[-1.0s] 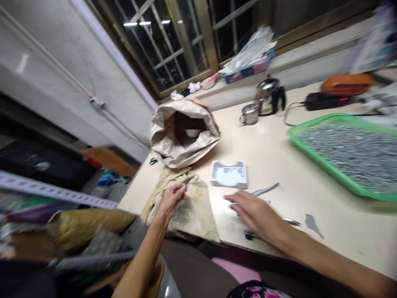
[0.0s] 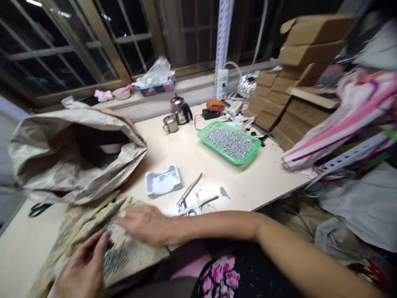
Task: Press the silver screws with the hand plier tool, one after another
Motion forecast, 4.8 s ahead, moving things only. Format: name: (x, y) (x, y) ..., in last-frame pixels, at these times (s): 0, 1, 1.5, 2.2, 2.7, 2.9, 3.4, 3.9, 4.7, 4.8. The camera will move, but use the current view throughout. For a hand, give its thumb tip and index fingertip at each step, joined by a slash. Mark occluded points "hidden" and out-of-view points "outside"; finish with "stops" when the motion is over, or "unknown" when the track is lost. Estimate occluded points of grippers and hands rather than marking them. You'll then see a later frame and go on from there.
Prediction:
silver hand pliers: (194, 201) (196, 200) (200, 198) (201, 201) (209, 197) (209, 196) (206, 195) (195, 206) stops
silver screw: (109, 229) (188, 221) (191, 222) (192, 226) hidden hidden hidden (185, 222) hidden hidden
right hand: (127, 228)/(123, 224) (214, 200)/(214, 207) (217, 202)/(216, 211) (212, 210)/(200, 186) (212, 206)/(207, 196) (212, 202)/(210, 195) (211, 202)/(207, 195) (208, 208)/(208, 207) (212, 202)/(211, 203) (211, 202)/(211, 204)

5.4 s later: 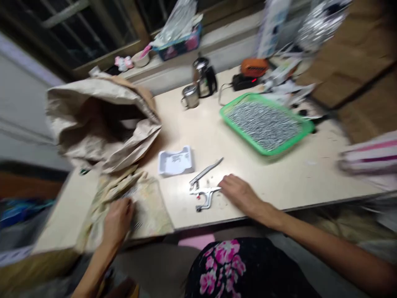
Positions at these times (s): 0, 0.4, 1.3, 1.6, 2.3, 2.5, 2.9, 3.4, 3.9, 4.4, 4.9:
silver hand pliers: (206, 188) (204, 187) (208, 186) (208, 186) (208, 187) (209, 187) (208, 186) (218, 181) (211, 185) (205, 189) (208, 190)
silver screw: hidden (183, 196) (201, 198) (200, 199) (201, 201) (201, 201) (201, 201) (200, 202) (200, 203) (199, 204) hidden
left hand: (135, 202)/(136, 204) (183, 196)/(181, 195) (204, 196)/(199, 203) (203, 198)/(199, 204) (203, 200)/(198, 206) (204, 200)/(197, 207) (202, 198)/(198, 205) (219, 189)/(217, 177) (210, 188)/(206, 177) (198, 204)/(193, 209) (133, 192)/(135, 195)
right hand: (221, 187)/(223, 191) (223, 185)/(223, 189) (225, 186)/(225, 191) (224, 186)/(225, 191) (224, 193)/(215, 168) (224, 193)/(214, 165) (223, 189)/(219, 173) (225, 186)/(223, 178) (225, 190)/(220, 174) (224, 189)/(226, 192) (226, 192)/(227, 193)

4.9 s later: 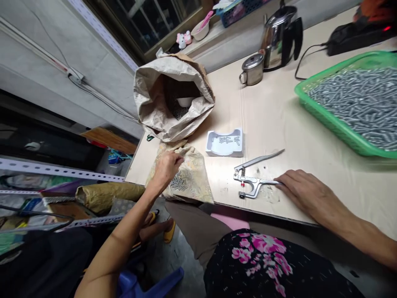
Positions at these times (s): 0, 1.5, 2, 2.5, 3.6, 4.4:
silver screw: hidden (235, 177) (243, 185) (243, 186) (243, 188) (243, 190)
left hand: (183, 160)/(184, 163) (234, 178)/(232, 181) (245, 183)/(239, 189) (247, 184)/(239, 191) (249, 187)/(240, 193) (250, 189)/(240, 195)
right hand: (278, 186)/(279, 188) (282, 181)/(281, 186) (286, 182)/(282, 186) (286, 182)/(281, 187) (285, 184)/(280, 190) (283, 184)/(280, 189)

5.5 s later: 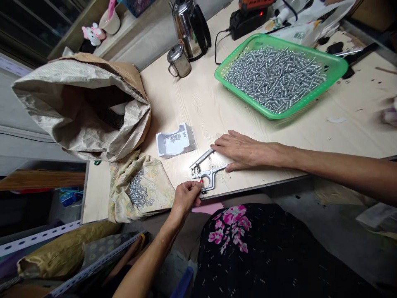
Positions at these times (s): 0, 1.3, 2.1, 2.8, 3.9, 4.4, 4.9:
left hand: (204, 182)/(202, 190) (196, 175)/(191, 181) (140, 180)/(143, 182) (140, 189)/(144, 191) (137, 192)/(138, 192) unknown
right hand: (225, 170)/(214, 153) (227, 171)/(222, 159) (224, 173)/(227, 174) (224, 174)/(227, 173) (138, 195)/(134, 190) (132, 194)/(135, 193) (137, 199)/(136, 199)

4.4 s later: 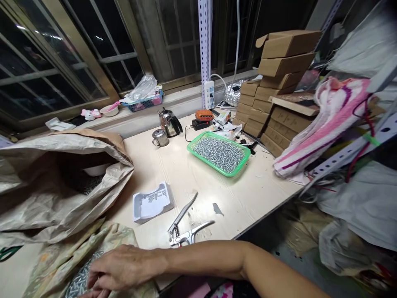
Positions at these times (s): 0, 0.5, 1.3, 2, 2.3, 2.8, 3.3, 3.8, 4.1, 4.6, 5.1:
silver screw: hidden outside (166, 258) (182, 254) (183, 254) (184, 257) (184, 256) (184, 256) (184, 257) (177, 256) hidden
right hand: (90, 290)/(92, 289) outside (197, 236)/(192, 231) (206, 226)/(205, 233) (207, 228)/(208, 235) (207, 227)/(206, 233) (206, 226)/(206, 233) (207, 228)/(206, 234) (207, 228)/(207, 234) (206, 227)/(206, 233) (195, 211)/(190, 213)

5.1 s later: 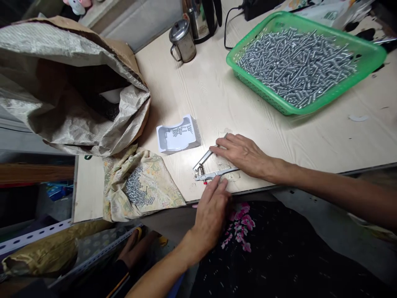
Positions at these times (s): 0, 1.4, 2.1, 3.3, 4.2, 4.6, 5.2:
silver hand pliers: (210, 171) (213, 174) (214, 174) (213, 174) (228, 165) (211, 175) (203, 169)
left hand: (225, 200)/(233, 195) (209, 186)/(205, 192) (212, 187)/(205, 192) (211, 188)/(205, 194) (230, 170)/(228, 165) (192, 172)/(190, 163) (143, 205)/(147, 200)
right hand: (223, 152)/(216, 153) (238, 175)/(239, 180) (242, 175)/(242, 182) (232, 176)/(226, 154) (237, 165)/(240, 168) (235, 174)/(226, 161) (204, 191)/(207, 196)

